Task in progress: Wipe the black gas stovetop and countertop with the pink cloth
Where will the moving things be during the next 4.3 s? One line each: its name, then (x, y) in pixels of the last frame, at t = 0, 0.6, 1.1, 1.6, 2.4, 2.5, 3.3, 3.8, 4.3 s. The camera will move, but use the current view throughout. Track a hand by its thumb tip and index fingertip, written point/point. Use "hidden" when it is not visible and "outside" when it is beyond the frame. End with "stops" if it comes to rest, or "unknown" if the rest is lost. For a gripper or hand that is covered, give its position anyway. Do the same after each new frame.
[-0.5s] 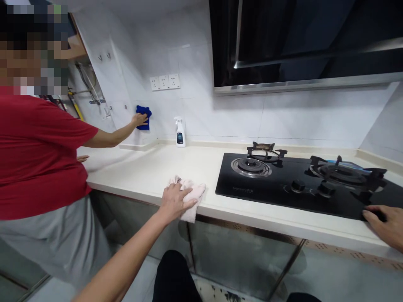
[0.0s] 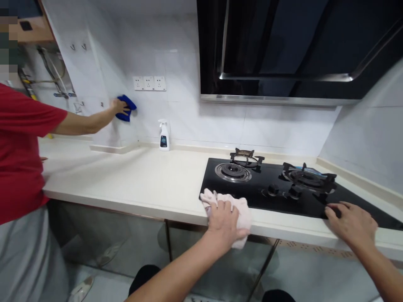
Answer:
pink cloth: (228, 214) (239, 211) (288, 220) (319, 217) (320, 217) (338, 215) (336, 226) (244, 216) (309, 209)
left hand: (250, 234)/(235, 212) (216, 213)/(219, 201) (239, 208)/(238, 203) (240, 211)/(239, 202) (236, 212)/(237, 201) (236, 212)/(237, 201) (240, 209)/(239, 201) (236, 202)/(237, 193) (238, 203)/(238, 197)

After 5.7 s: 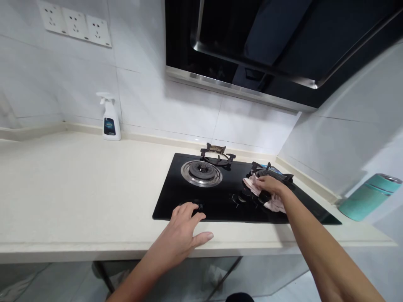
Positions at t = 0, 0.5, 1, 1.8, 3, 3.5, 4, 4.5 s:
pink cloth: (264, 192) (227, 184) (219, 193) (271, 234) hidden (270, 248) (317, 235) (208, 244)
left hand: (209, 234)/(206, 219) (210, 236)/(206, 219) (209, 235)/(204, 213) (209, 238)/(205, 215) (208, 235)/(206, 217) (209, 235)/(206, 216) (210, 235)/(206, 216) (217, 254)/(210, 209)
right hand: (253, 183)/(257, 189) (220, 184)/(223, 184) (214, 180)/(218, 182) (261, 216)/(262, 222) unknown

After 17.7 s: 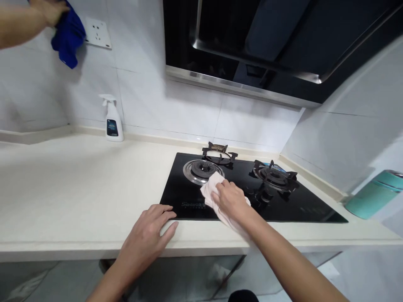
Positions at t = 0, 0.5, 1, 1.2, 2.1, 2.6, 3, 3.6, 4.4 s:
pink cloth: (220, 199) (241, 177) (249, 180) (248, 180) (255, 181) (238, 171) (225, 181) (241, 173) (223, 199)
right hand: (214, 192)/(218, 191) (241, 175)/(241, 173) (257, 182)/(254, 178) (256, 193)/(252, 182) (252, 185)/(256, 174) (234, 176)/(237, 170) (221, 185)/(222, 181) (239, 174)/(240, 172) (225, 210)/(227, 205)

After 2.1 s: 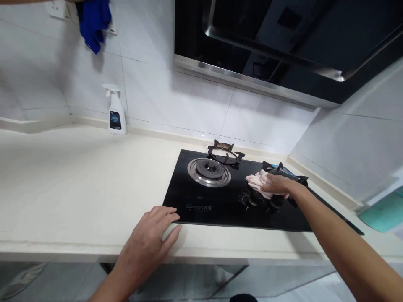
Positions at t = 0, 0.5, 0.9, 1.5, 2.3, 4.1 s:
pink cloth: (263, 184) (245, 172) (232, 182) (249, 175) (230, 202) (268, 189)
right hand: (260, 188)/(264, 176) (241, 178)/(243, 171) (227, 187)/(227, 182) (247, 176)/(248, 174) (232, 215)/(234, 209) (267, 190)/(263, 196)

